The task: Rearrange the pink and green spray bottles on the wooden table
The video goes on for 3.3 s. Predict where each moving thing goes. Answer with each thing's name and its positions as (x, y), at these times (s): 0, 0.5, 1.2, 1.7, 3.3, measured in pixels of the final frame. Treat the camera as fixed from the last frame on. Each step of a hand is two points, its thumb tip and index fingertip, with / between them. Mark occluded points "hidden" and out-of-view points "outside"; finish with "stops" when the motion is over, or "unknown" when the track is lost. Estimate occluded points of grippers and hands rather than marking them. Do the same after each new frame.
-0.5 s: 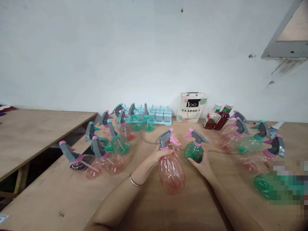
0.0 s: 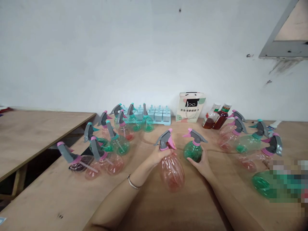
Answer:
pink spray bottle: (171, 167) (171, 167) (153, 145) (140, 130) (143, 131)
green spray bottle with pink trigger: (193, 150) (193, 149) (193, 150) (193, 150) (171, 161)
left hand: (176, 150)/(174, 148) (177, 153)/(174, 151) (156, 135)/(154, 125) (147, 131)/(135, 124) (171, 142)/(174, 134)
right hand: (188, 157)/(198, 145) (188, 156)/(198, 145) (188, 157)/(198, 145) (188, 157)/(198, 145) (202, 152)/(198, 146)

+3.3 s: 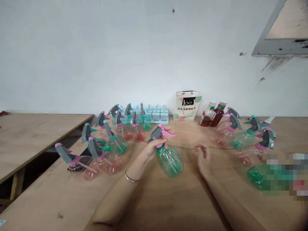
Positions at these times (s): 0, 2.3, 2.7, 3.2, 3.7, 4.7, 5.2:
green spray bottle with pink trigger: (168, 158) (164, 160) (139, 146) (135, 147) stops
pink spray bottle: (226, 135) (192, 147) (192, 147) (192, 147) (188, 149) (171, 158) (169, 155)
green spray bottle with teal trigger: (265, 177) (265, 177) (265, 177) (265, 177) (265, 177) (265, 177) (234, 162)
left hand: (168, 140)/(171, 132) (166, 144)/(166, 145) (144, 131)/(144, 128) (134, 132)/(120, 128) (152, 143)/(140, 134) (175, 141)/(169, 143) (173, 144)/(174, 135)
right hand: (199, 149)/(195, 143) (187, 153)/(197, 140) (187, 153)/(197, 140) (187, 153)/(196, 141) (186, 157)/(192, 144) (183, 161)/(185, 148) unknown

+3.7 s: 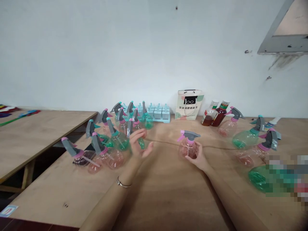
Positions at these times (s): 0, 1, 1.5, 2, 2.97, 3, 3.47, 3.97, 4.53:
pink spray bottle: (188, 148) (170, 156) (168, 152) (165, 156) (163, 171) (164, 170) (168, 165) (166, 163) (148, 162)
green spray bottle with teal trigger: (267, 179) (267, 179) (234, 162) (216, 153) (195, 146) stops
left hand: (152, 140)/(140, 131) (175, 139)/(168, 141) (173, 141)/(173, 133) (171, 144)/(176, 140) (173, 142)/(175, 149) (173, 142)/(175, 149) (174, 141)/(176, 148) (174, 140)/(175, 144) (157, 144)/(155, 143)
right hand: (186, 156)/(193, 143) (182, 160)/(185, 147) unknown

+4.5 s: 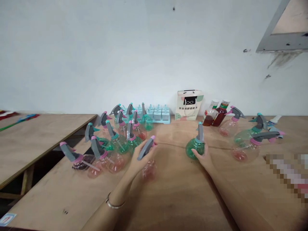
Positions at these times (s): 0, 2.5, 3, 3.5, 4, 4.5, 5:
pink spray bottle: (149, 166) (129, 162) stops
green spray bottle with teal trigger: (196, 147) (175, 163) (176, 167) (180, 165) (179, 158) (163, 143) (159, 129)
pink spray bottle: (246, 150) (198, 147) stops
left hand: (157, 147)/(156, 146) (178, 141)/(180, 134) (184, 146)/(185, 139) (186, 144)/(184, 142) (180, 140)/(178, 137) (167, 133)/(162, 124) (164, 135)/(153, 128)

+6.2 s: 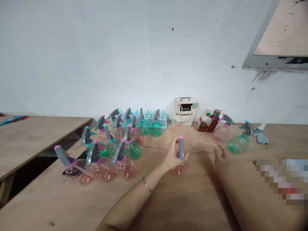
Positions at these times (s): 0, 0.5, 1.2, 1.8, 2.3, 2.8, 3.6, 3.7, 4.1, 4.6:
pink spray bottle: (180, 164) (173, 163) (173, 164) (176, 164) (177, 165) (179, 161) (150, 134) (150, 135) (153, 135) (153, 135)
green spray bottle with teal trigger: (239, 143) (220, 146) (195, 150) (198, 151) (199, 151) (199, 151) (198, 151) (197, 151) (192, 151) (176, 159)
left hand: (188, 156)/(180, 137) (178, 155)/(180, 140) (175, 146)/(176, 144) (181, 150)/(183, 146) (183, 152)/(185, 147) (178, 146)/(177, 145) (157, 134)/(146, 127) (157, 135)/(146, 128) (158, 138)/(148, 130) (186, 153)/(172, 134)

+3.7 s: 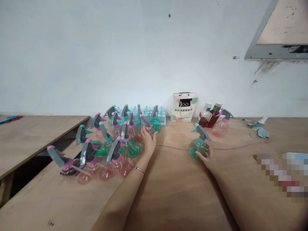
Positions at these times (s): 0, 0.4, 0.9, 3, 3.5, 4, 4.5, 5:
green spray bottle with teal trigger: (197, 147) (192, 147) (174, 157) (167, 162) (169, 164) (171, 166) (174, 169) (158, 150)
pink spray bottle: (221, 127) (221, 127) (221, 127) (190, 154) stops
left hand: (156, 131)/(144, 124) (157, 135)/(147, 127) (186, 149)/(171, 130) (170, 140)/(170, 140) unknown
right hand: (196, 151)/(202, 141) (193, 152)/(196, 140) (182, 170)/(178, 152) (185, 160)/(191, 146) stops

